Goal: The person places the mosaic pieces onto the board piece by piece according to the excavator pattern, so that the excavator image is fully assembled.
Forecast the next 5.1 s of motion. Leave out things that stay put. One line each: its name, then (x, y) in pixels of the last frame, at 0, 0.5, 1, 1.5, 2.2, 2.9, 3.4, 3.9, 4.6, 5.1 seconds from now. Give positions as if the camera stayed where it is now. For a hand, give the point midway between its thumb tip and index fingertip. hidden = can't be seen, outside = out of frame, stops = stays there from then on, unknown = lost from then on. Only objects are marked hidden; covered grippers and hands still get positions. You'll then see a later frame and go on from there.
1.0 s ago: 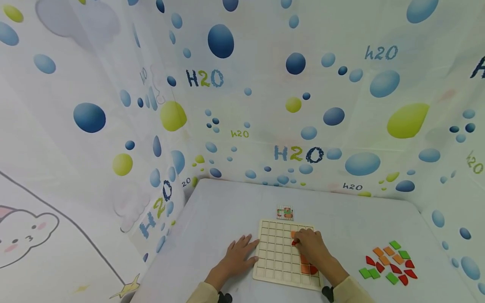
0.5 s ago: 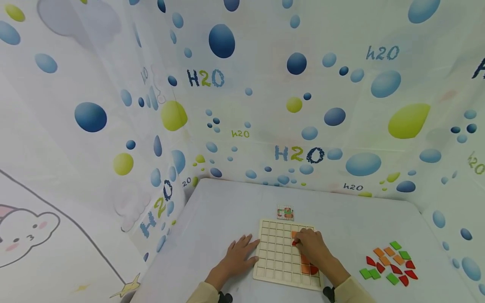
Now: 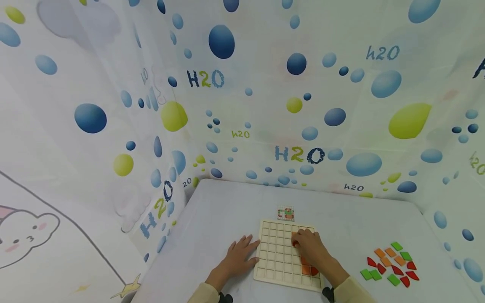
green square tile: (366, 274) (366, 274) (366, 274) (361, 271) (354, 266) (346, 259) (335, 251) (308, 245) (298, 250) (297, 250)
right hand: (287, 245) (288, 245) (308, 248) (358, 272) (346, 269) (340, 260) (328, 250) (301, 246) (290, 254) (290, 254)

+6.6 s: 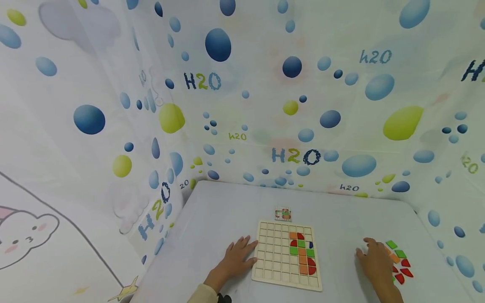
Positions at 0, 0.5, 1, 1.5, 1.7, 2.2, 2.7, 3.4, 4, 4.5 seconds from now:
orange square tile: hidden (374, 251) (371, 250) (363, 247) (359, 246) (343, 244) (329, 249) (301, 254) (294, 258) (294, 258)
right hand: (355, 246) (371, 255) (367, 254) (357, 247) (354, 246) (338, 244) (323, 249) (294, 254) (286, 263) (286, 263)

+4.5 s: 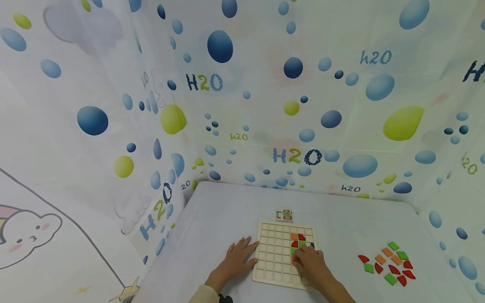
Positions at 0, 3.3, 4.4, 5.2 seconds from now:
green square tile: (391, 279) (363, 276) (300, 267) (296, 270)
right hand: (287, 263) (356, 281) (293, 268) (289, 273)

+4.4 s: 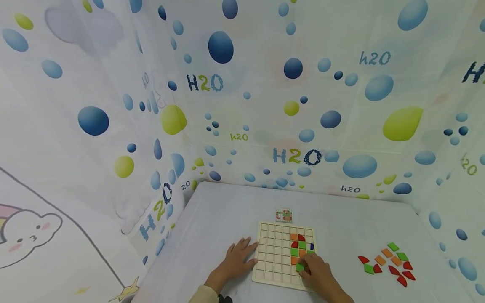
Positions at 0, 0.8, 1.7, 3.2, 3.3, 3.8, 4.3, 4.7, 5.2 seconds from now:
red quarter-circle tile: (364, 259) (364, 259) (364, 259) (362, 258) (362, 257) (357, 254) (351, 247) (337, 239) (310, 233)
right hand: (293, 268) (289, 273) (286, 274) (357, 263) (356, 261) (353, 256) (345, 247) (332, 240) (304, 233)

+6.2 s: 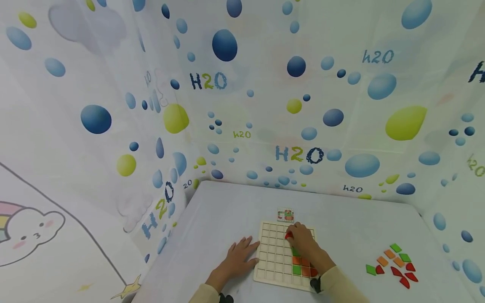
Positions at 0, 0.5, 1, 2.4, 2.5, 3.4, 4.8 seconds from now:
orange square tile: (382, 261) (382, 261) (382, 261) hidden hidden (375, 255) (318, 239)
right hand: (281, 236) (282, 239) (280, 238) (358, 245) (370, 250) (371, 259) (311, 238)

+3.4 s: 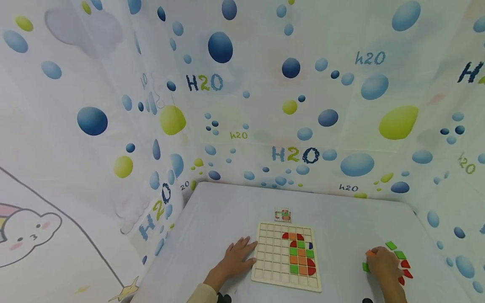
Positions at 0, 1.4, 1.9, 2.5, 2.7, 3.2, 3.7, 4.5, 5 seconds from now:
orange square tile: (371, 253) (314, 238) (291, 240) (285, 243) stops
green square tile: (365, 267) (365, 267) (365, 267) (365, 267) (365, 267) (365, 267) (365, 267) (365, 264) (352, 252)
right hand: (367, 257) (308, 237) (283, 238) (278, 245) (278, 246) (279, 246) (312, 241) (357, 267) (346, 254)

